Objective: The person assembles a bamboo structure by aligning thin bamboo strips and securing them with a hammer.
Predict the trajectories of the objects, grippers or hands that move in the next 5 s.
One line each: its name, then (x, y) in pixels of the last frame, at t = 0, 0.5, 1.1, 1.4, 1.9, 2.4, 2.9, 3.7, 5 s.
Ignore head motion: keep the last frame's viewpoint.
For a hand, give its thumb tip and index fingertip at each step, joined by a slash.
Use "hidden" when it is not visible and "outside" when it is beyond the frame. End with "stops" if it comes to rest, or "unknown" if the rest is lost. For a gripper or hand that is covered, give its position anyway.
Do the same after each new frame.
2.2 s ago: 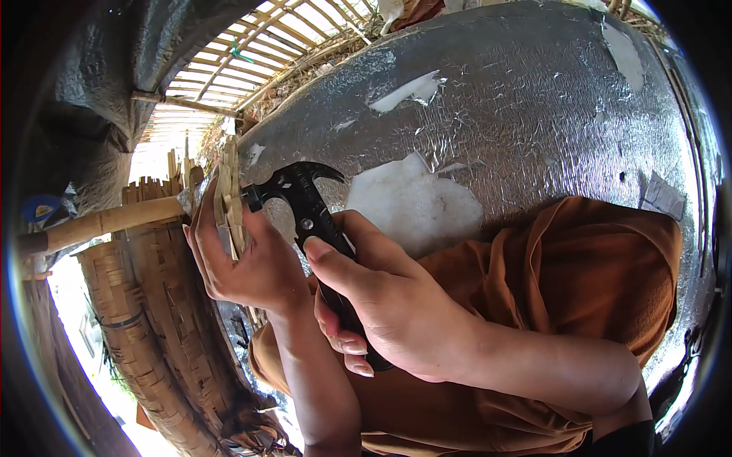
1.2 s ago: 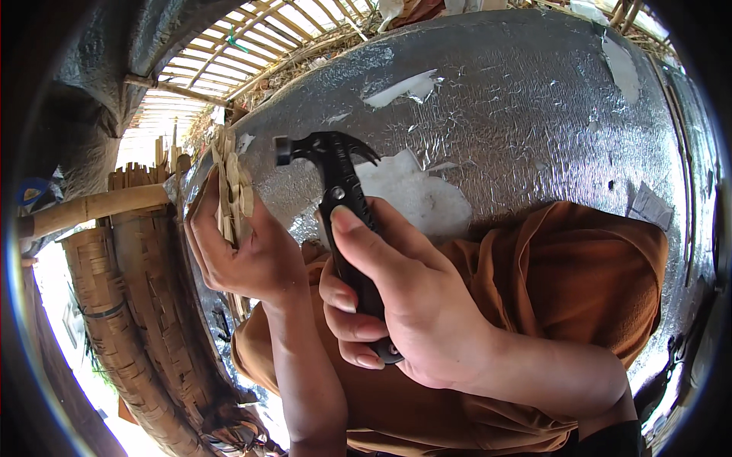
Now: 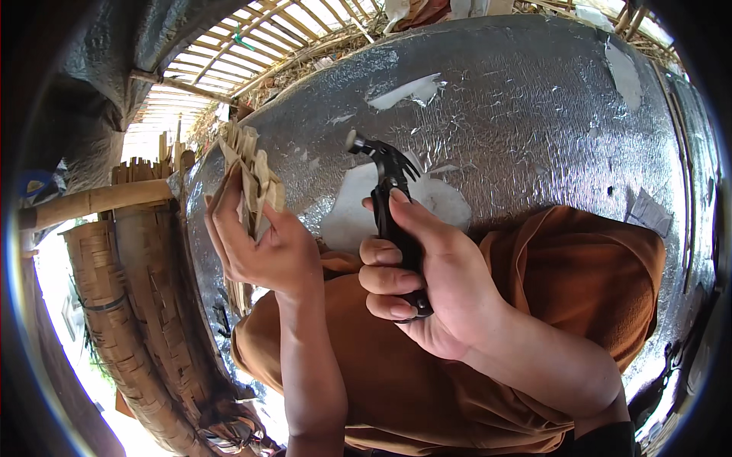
black multi-tool claw hammer: (392, 200) (398, 201) (341, 237) (371, 211) (419, 204) (447, 200) (421, 197) (457, 152) (463, 154)
fan-shaped bamboo strip frame: (249, 185) (252, 186) (223, 190) (236, 187) (247, 195) (233, 210) (239, 210) (270, 198) (283, 191)
single thin bamboo strip: hidden hidden hidden hidden hidden hidden hidden (206, 212) (225, 195)
left hand: (258, 181)/(236, 178) (248, 180)/(229, 181) (239, 185)/(220, 191) (240, 176)/(220, 180) (261, 186)/(247, 168) (300, 194)/(291, 162) (313, 192)/(304, 156) (375, 208)/(387, 163) (369, 193)/(381, 172)
right hand: (385, 193)/(361, 217) (400, 192)/(370, 212) (371, 230)/(335, 252) (390, 206)/(343, 224) (420, 205)/(374, 223) (463, 195)/(440, 200) (440, 197)/(398, 207) (434, 180)/(456, 169) (432, 190)/(450, 167)

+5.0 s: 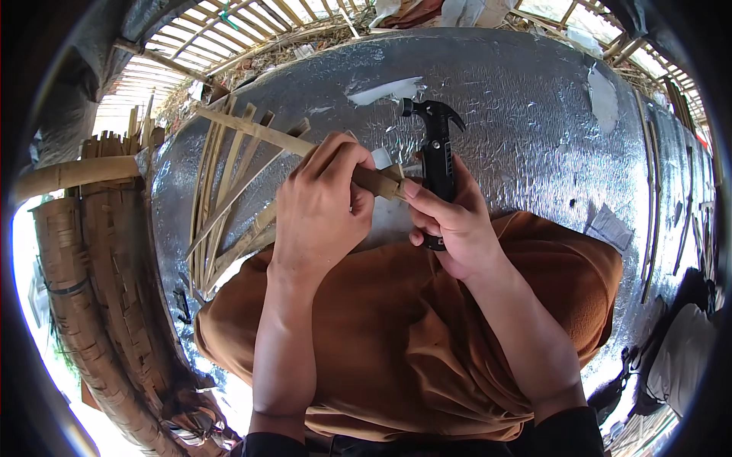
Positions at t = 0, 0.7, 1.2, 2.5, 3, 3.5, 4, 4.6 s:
black multi-tool claw hammer: (438, 158) (438, 160) (437, 164) (446, 162) (448, 161) (400, 89) (336, 100) (340, 77)
fan-shaped bamboo strip frame: (261, 177) (255, 183) (257, 182) (265, 167) (257, 170) (260, 188) (259, 202) (259, 203)
single thin bamboo strip: (204, 177) (194, 184) (193, 184) (190, 202) (186, 206) (178, 221) (174, 245) (174, 245)
left hand: (344, 186)/(358, 166) (351, 186)/(367, 166) (359, 186)/(373, 167) (299, 184)/(283, 180) (305, 186)/(289, 180) (316, 181)/(302, 177) (308, 163)/(310, 161) (306, 166)/(307, 162)
right hand: (406, 189)/(423, 168) (412, 183)/(428, 170) (415, 184)/(428, 171) (421, 169)/(434, 168) (425, 168)/(436, 167) (382, 135)/(402, 108) (351, 140)/(351, 112) (341, 104)/(367, 102)

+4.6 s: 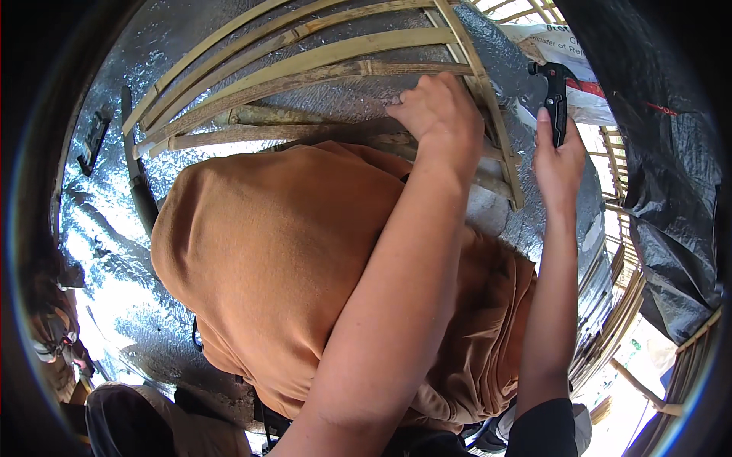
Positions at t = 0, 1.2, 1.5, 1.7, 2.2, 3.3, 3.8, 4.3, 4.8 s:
black multi-tool claw hammer: (557, 103) (527, 131) (536, 126) (507, 109) (507, 116) (574, 138) (598, 175) (530, 146) (540, 155)
fan-shaped bamboo strip frame: (337, 78) (348, 72) (344, 72) (343, 73) (342, 73) (345, 66) (348, 71) (353, 68) (358, 68)
left hand: (449, 104)/(440, 97) (437, 105)/(434, 103) (440, 105)/(439, 104) (439, 105)/(439, 105) (451, 118)/(441, 103) (440, 115)/(446, 112) (439, 115)/(444, 111) (452, 122)/(439, 108) (438, 79)/(432, 59)
right hand: (539, 114)/(542, 128) (520, 147)/(525, 146) (522, 144)/(538, 135) (501, 133)/(517, 124) (511, 131)/(534, 118) (545, 135)/(569, 131) (553, 162)/(569, 156) (512, 164)/(532, 155) (523, 166)/(530, 162)

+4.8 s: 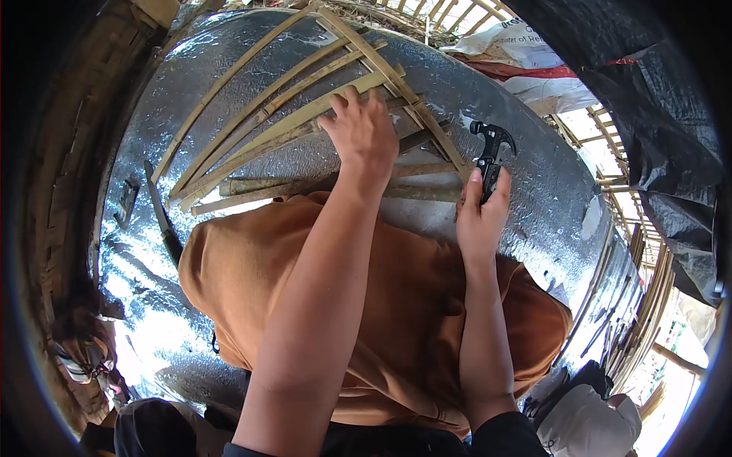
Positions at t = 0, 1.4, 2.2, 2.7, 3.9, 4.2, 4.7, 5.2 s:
black multi-tool claw hammer: (489, 160) (434, 115) (454, 119) (438, 117) (496, 98) (426, 95) (471, 97) (451, 68)
fan-shaped bamboo strip frame: (318, 128) (317, 133) (317, 132) (317, 134) (311, 139) (315, 139) (315, 142) (310, 143)
right hand: (473, 174)/(484, 169) (430, 137)/(448, 117) (437, 138)/(460, 120) (432, 145)/(452, 127) (475, 115)/(492, 105) (427, 118)/(442, 103) (450, 111)/(469, 101) (437, 87)/(453, 84)

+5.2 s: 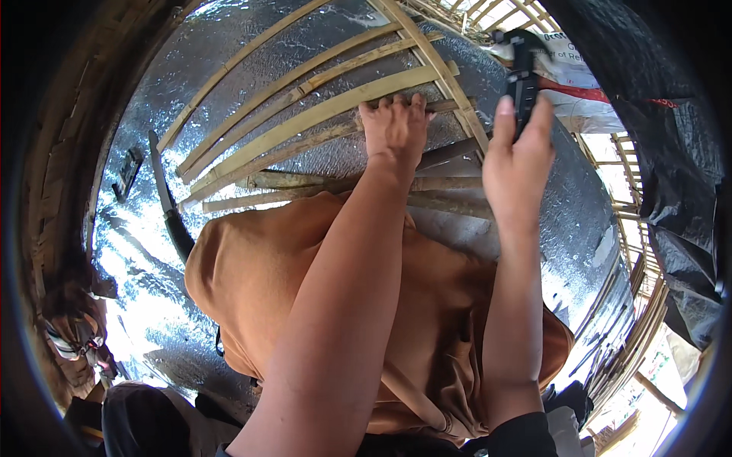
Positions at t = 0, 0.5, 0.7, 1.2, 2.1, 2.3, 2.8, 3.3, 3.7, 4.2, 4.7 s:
black multi-tool claw hammer: (522, 83) (477, 115) (581, 119) (493, 142) (579, 202) (541, 193) (527, 194) (508, 179) (529, 183) (548, 195) (535, 193)
fan-shaped bamboo strip frame: (343, 129) (346, 133) (349, 129) (348, 126) (367, 117) (378, 114) (380, 113) (373, 114) (368, 114) (377, 114) (398, 105)
left hand: (427, 114)/(412, 106) (430, 115)/(415, 104) (434, 114)/(420, 102) (431, 112)/(415, 101) (435, 101)/(413, 88) (452, 144)/(438, 127) (451, 150)/(440, 138) (454, 150)/(438, 138) (455, 147)/(439, 136) (467, 156)/(443, 136) (462, 143)/(437, 132)
right hand: (505, 100)/(519, 100) (477, 135)/(492, 132) (525, 113)/(538, 110) (489, 168)/(508, 167) (559, 217)/(556, 224) (531, 210)/(534, 210) (517, 210)/(524, 206) (509, 199)/(528, 193) (515, 201)/(530, 197) (537, 203)/(544, 209) (516, 205)/(522, 198)

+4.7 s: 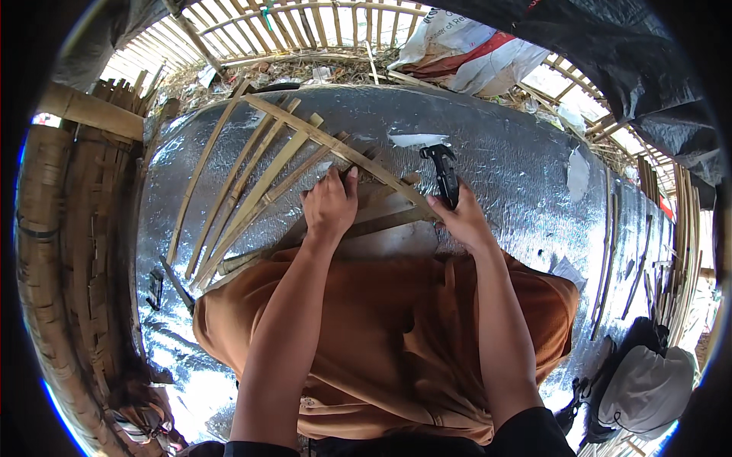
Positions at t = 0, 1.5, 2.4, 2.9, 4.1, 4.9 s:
black multi-tool claw hammer: (446, 175) (610, 300) (612, 388) (615, 384) (627, 355) (629, 335)
fan-shaped bamboo strip frame: (292, 177) (218, 316) (216, 377) (216, 375) (203, 353) (210, 337)
left hand: (355, 175)/(337, 177) (274, 337)/(231, 288) (241, 365)/(228, 374) (239, 360)/(226, 375) (312, 362)/(305, 334) (339, 351)/(328, 339)
right hand: (429, 197)/(442, 186) (525, 329)/(574, 285) (530, 401)/(584, 362) (536, 400)/(586, 358) (557, 382)/(599, 329) (558, 363)/(594, 311)

